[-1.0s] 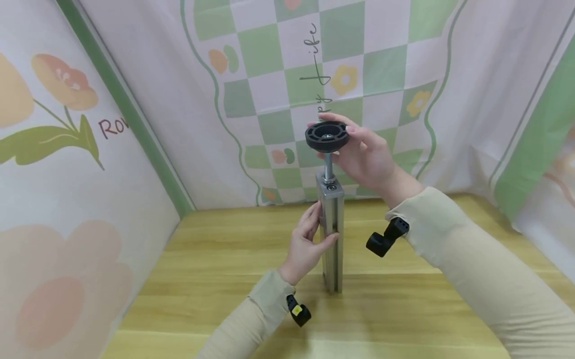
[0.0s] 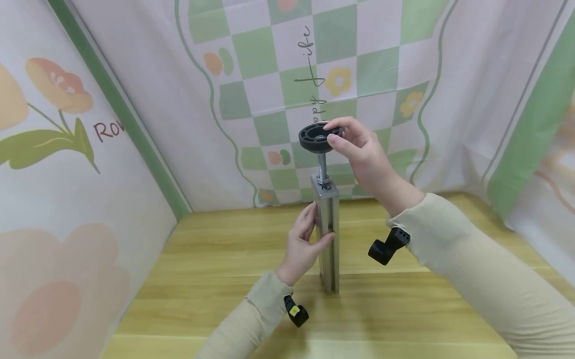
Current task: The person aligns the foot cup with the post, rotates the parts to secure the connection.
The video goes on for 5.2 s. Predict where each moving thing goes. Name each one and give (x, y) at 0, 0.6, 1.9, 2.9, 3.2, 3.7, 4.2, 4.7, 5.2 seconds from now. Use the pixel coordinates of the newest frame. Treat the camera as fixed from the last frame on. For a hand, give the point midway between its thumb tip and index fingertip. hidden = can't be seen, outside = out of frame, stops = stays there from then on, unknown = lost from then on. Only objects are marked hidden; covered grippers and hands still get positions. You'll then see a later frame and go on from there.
right hand: (341, 135) (334, 139) (336, 123) (340, 130) (339, 136) (332, 141) (328, 143) (343, 129) (338, 121)

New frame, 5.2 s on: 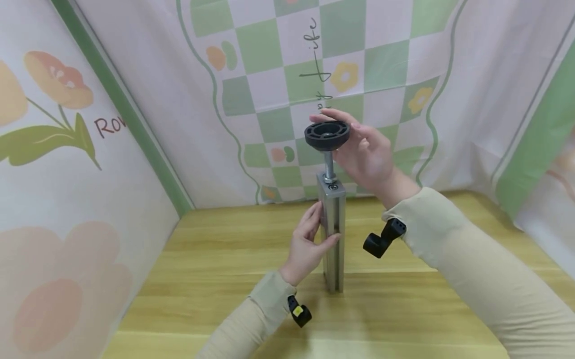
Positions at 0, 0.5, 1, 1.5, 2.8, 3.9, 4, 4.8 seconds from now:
right hand: (346, 118) (347, 125) (345, 134) (336, 142) (338, 115) (343, 123) (343, 124) (343, 130)

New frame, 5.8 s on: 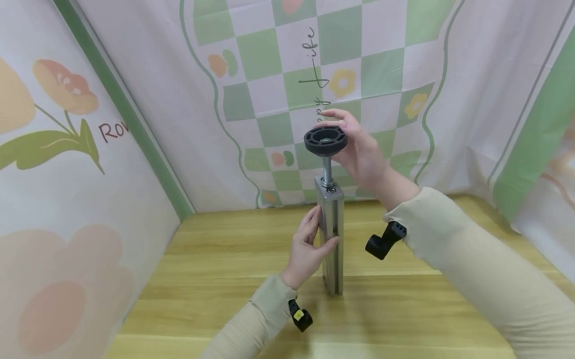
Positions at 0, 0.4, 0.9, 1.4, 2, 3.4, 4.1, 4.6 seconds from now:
right hand: (340, 117) (334, 126) (340, 130) (341, 135) (335, 142) (338, 123) (338, 128) (340, 134)

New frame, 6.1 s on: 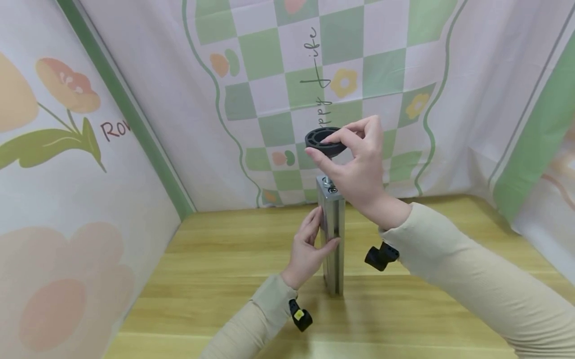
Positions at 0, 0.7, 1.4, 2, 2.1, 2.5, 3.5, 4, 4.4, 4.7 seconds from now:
right hand: (328, 148) (341, 118) (343, 131) (343, 135) (343, 136) (338, 142) (348, 123) (339, 127) stops

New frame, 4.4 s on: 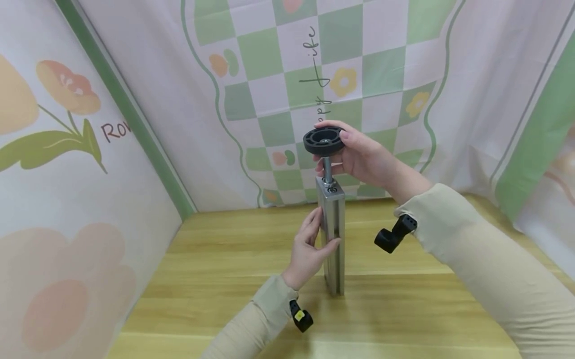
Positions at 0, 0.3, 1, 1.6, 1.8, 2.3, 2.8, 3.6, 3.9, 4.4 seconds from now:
right hand: (338, 131) (338, 129) (339, 135) (343, 138) (349, 136) (344, 120) (340, 128) (340, 136) (339, 141) (334, 141)

